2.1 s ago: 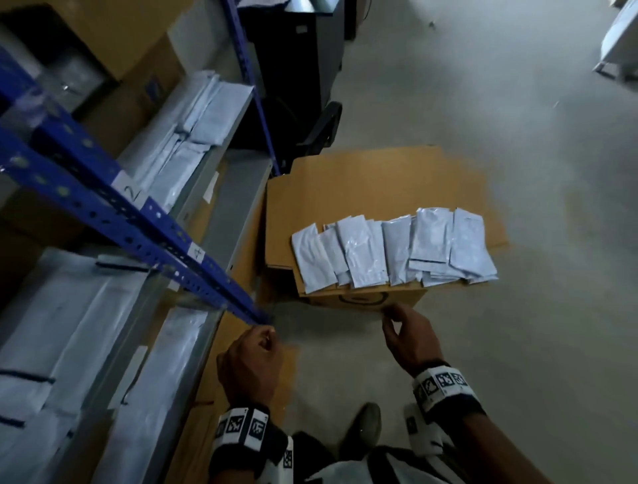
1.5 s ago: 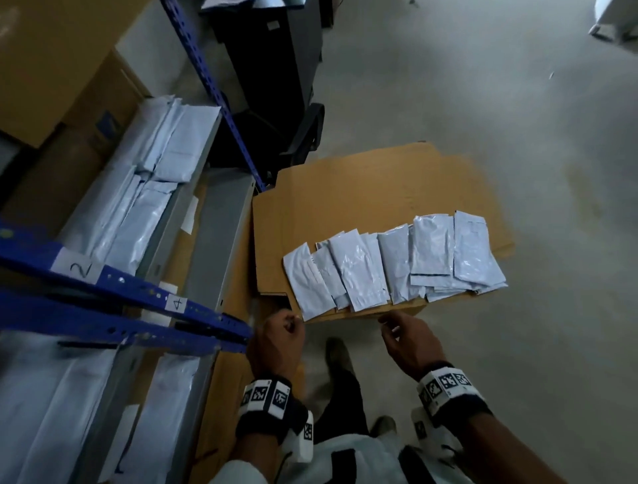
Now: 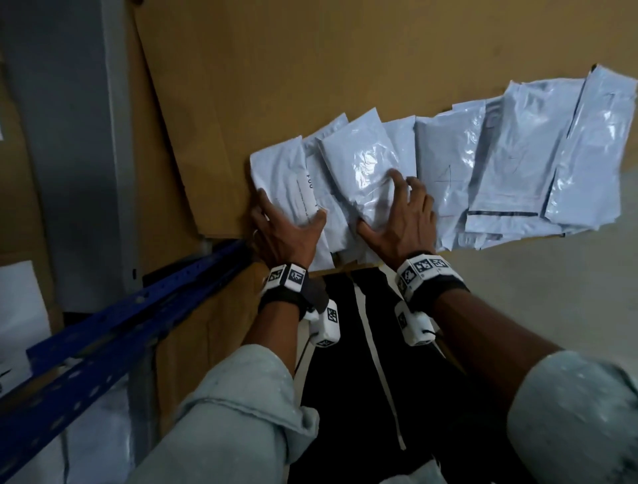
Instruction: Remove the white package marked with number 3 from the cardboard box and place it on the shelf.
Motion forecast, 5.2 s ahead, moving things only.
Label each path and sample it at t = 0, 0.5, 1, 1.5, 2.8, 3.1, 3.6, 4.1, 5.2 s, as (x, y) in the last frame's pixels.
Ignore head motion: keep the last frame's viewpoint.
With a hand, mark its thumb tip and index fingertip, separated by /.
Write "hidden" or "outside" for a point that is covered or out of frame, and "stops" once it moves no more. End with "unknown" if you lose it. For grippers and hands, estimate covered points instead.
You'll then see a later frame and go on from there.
white package with printed label strip: (289, 200) (298, 191) (281, 185) (241, 210) outside outside outside outside outside
glossy white package marked 3: (365, 172) (373, 169) (404, 182) (462, 214) outside outside outside outside (83, 470)
left hand: (327, 210)/(262, 192) (333, 207)/(270, 173) (327, 219)/(248, 165) (321, 266)/(168, 182) outside outside outside outside outside
right hand: (356, 219)/(394, 174) (360, 208)/(401, 167) (382, 221)/(438, 164) (407, 266)/(513, 173) outside outside outside outside (101, 442)/(122, 399)

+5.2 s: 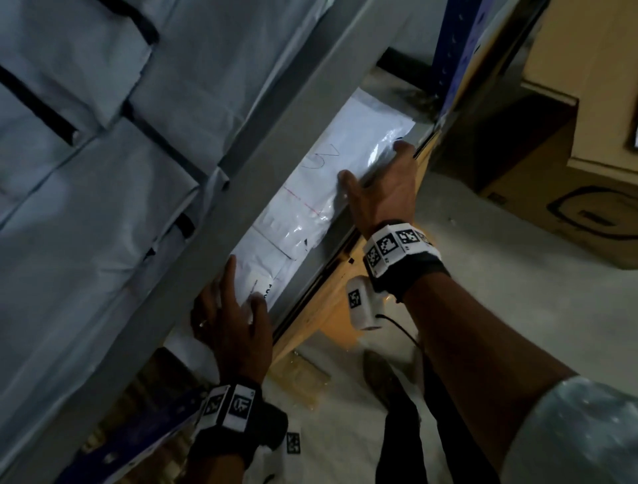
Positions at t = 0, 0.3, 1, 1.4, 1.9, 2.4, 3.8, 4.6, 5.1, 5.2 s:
white package with printed label strip: (244, 289) (242, 283) (240, 289) (245, 278) (236, 294) (237, 292) (236, 257) stops
glossy white package marked 3: (329, 170) (322, 175) (323, 177) (321, 176) (317, 177) (322, 174) (333, 166) stops
left hand: (258, 296)/(232, 261) (260, 287)/(230, 264) (259, 284)/(229, 262) (264, 283)/(230, 261) (265, 288)/(229, 270) (266, 289)/(228, 270) (284, 305)/(283, 305) unknown
right hand: (346, 168)/(393, 143) (312, 172)/(334, 124) (312, 174)/(338, 123) (306, 176)/(337, 119) (313, 166)/(341, 113) (332, 139)/(359, 89) (414, 259)/(412, 247) unknown

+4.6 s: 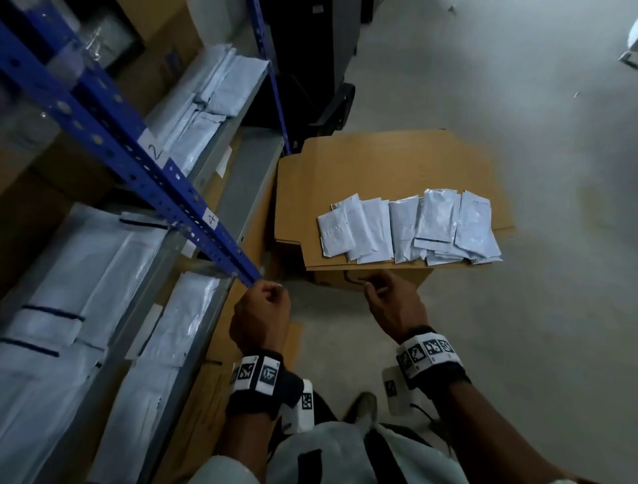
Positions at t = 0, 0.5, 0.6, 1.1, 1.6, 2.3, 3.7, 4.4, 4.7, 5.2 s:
small white package marked 3: (335, 232) (335, 232) (335, 232) (335, 232) (334, 236) (330, 226) (327, 200) (315, 157) (305, 182) (246, 271)
long white package marked 3 with red line: (357, 226) (357, 226) (357, 226) (357, 226) (357, 226) (373, 210) (380, 193) (399, 143) (395, 157) (327, 206)
left hand: (277, 285)/(278, 291) (311, 236)/(311, 236) (315, 220)/(314, 222) (333, 201)/(318, 199) (333, 235)/(319, 240) (324, 223)/(315, 224) (341, 207)/(314, 191) (335, 171)/(293, 146) (334, 202)/(284, 179) (286, 287)/(217, 284)
right hand: (366, 283)/(366, 282) (385, 247)/(384, 248) (388, 234)/(387, 235) (372, 214)/(371, 215) (366, 227)/(370, 233) (392, 216)/(394, 218) (368, 214)/(393, 198) (376, 178)/(414, 150) (379, 194)/(415, 160) (326, 256)/(349, 210)

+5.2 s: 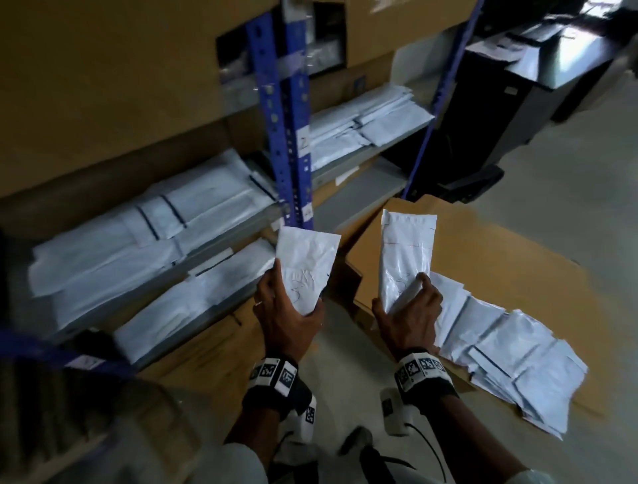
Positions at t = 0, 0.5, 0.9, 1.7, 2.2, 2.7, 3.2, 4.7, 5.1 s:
small white package marked 3: (305, 269) (183, 336) (172, 338) (153, 318) (162, 311) (167, 305) (169, 304) (171, 305) (169, 310)
long white package marked 3 with red line: (405, 261) (302, 305) (274, 305) (252, 265) (239, 271) (237, 275) (238, 275) (236, 271) (240, 270)
left hand: (326, 303)/(279, 265) (192, 377)/(152, 329) (167, 382)/(148, 330) (156, 329)/(150, 304) (175, 314)/(163, 297) (170, 312)/(160, 298) (172, 313)/(164, 297) (174, 309)/(167, 300) (180, 313)/(187, 310)
right hand: (375, 303)/(422, 277) (261, 349)/(308, 320) (234, 339)/(278, 315) (216, 269)/(250, 265) (236, 266)/(249, 254) (221, 265)/(241, 248) (217, 264)/(241, 246) (232, 265)/(247, 254) (259, 314)/(259, 327)

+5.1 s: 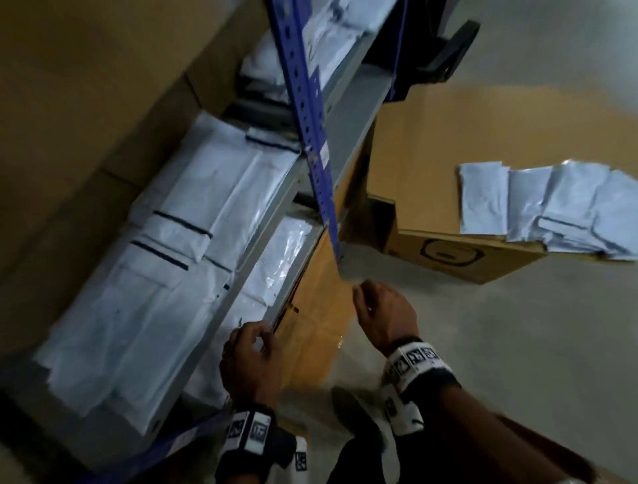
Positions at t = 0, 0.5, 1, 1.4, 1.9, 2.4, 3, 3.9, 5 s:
flat matte white package marked 3: (483, 199) (483, 199) (483, 199) (483, 199) (483, 199) (483, 199) (464, 182) (443, 180) (445, 177)
left hand: (268, 334)/(274, 327) (394, 251)/(400, 246) (506, 208)/(513, 207) (506, 180)/(511, 180) (480, 129)/(486, 128) (467, 189)/(460, 188) (451, 179)/(448, 183) (455, 200)/(424, 176) (446, 192)/(441, 177)
right hand: (354, 290)/(360, 303) (518, 258)/(518, 261) (630, 246)/(626, 249) (626, 231)/(624, 230) (567, 186)/(566, 184) (506, 195)/(508, 194) (498, 196)/(497, 196) (473, 200)/(501, 185) (482, 200)/(502, 182)

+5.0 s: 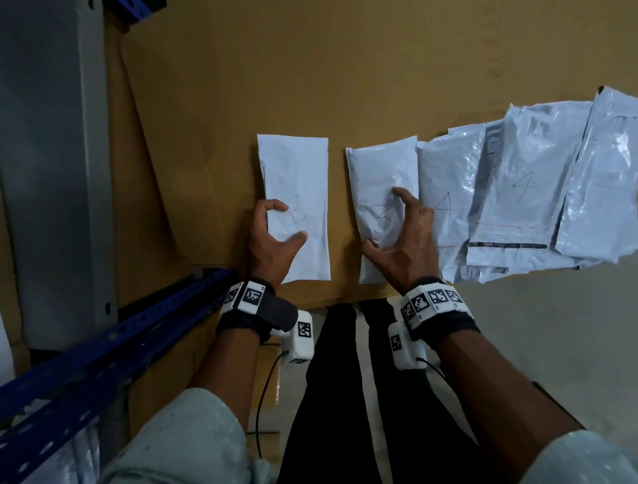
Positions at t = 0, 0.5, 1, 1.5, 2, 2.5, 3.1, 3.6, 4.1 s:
flat matte white package marked 3: (296, 208) (293, 210) (280, 299) hidden hidden outside outside outside outside
padded white package marked 3: (385, 207) (411, 217) (581, 330) hidden hidden outside outside outside outside
left hand: (306, 237)/(286, 214) (307, 239)/(275, 189) (308, 377)/(223, 279) unknown
right hand: (367, 241)/(396, 190) (377, 255)/(440, 195) (470, 386)/outside unknown

